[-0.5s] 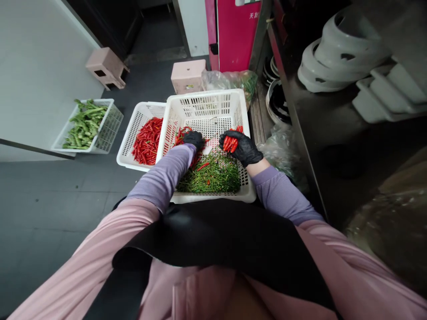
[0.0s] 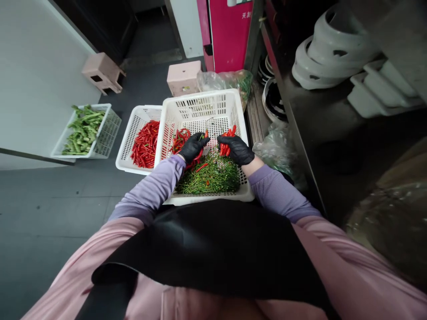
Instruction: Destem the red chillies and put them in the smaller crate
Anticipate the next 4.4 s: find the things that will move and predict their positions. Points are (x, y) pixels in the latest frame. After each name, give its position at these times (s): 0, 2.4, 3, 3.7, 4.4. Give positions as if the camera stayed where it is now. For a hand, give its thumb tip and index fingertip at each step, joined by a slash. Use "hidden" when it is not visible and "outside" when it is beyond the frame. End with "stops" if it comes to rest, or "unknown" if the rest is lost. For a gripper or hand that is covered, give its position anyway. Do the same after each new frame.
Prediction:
bunch of red chillies: (226, 144) (221, 151) (226, 148) (225, 148) (222, 154)
left hand: (212, 138)/(209, 141) (212, 128)/(215, 132) (201, 164)/(203, 165) (206, 151)/(203, 147) (208, 140)/(205, 143)
right hand: (214, 137)/(220, 139) (209, 145)/(212, 146) (213, 143)/(219, 145) (214, 147)/(218, 146) (208, 153)/(211, 153)

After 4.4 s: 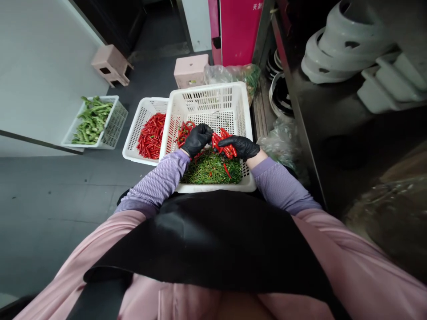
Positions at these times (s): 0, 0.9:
bunch of red chillies: (225, 145) (241, 126)
left hand: (212, 132)/(210, 134) (225, 158)/(225, 156)
right hand: (212, 144)/(215, 144) (230, 128)/(234, 124)

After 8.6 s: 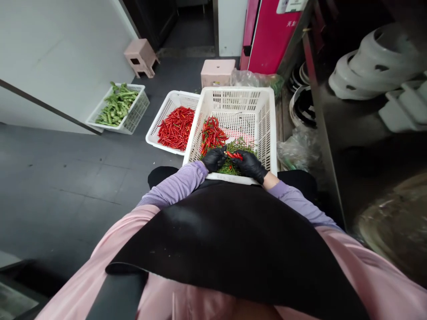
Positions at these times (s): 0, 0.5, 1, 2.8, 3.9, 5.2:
bunch of red chillies: (235, 156) (254, 160) (253, 163) (237, 158) (246, 147) (245, 151)
right hand: (228, 160)/(235, 161) (244, 150)/(249, 155) (241, 149)/(250, 155) (229, 151)/(231, 153) (235, 148)/(243, 148) (234, 145)/(240, 147)

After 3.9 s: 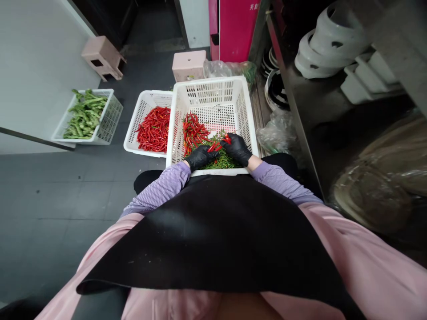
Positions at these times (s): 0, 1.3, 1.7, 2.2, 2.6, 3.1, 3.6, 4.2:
bunch of red chillies: (226, 140) (225, 144) (229, 146) (240, 139) (236, 141) (232, 144) stops
left hand: (225, 153)/(217, 156) (223, 153)/(220, 151) (219, 153)/(213, 159) (210, 143)/(210, 142) unknown
right hand: (216, 142)/(224, 142) (213, 140)/(220, 142) (217, 138)/(225, 143) (232, 126)/(236, 132) unknown

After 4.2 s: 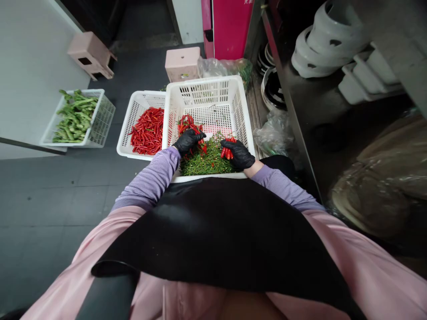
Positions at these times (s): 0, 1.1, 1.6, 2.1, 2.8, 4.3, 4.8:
bunch of red chillies: (228, 150) (221, 159) (230, 151) (226, 145) (226, 148) hidden hidden
left hand: (207, 131)/(204, 138) (211, 140)/(211, 150) (218, 140)/(213, 140) (225, 149)/(217, 150) (215, 149)/(214, 134) unknown
right hand: (220, 142)/(225, 144) (206, 160)/(210, 154) (219, 145)/(225, 146) (218, 138)/(221, 138) (216, 142)/(219, 141) unknown

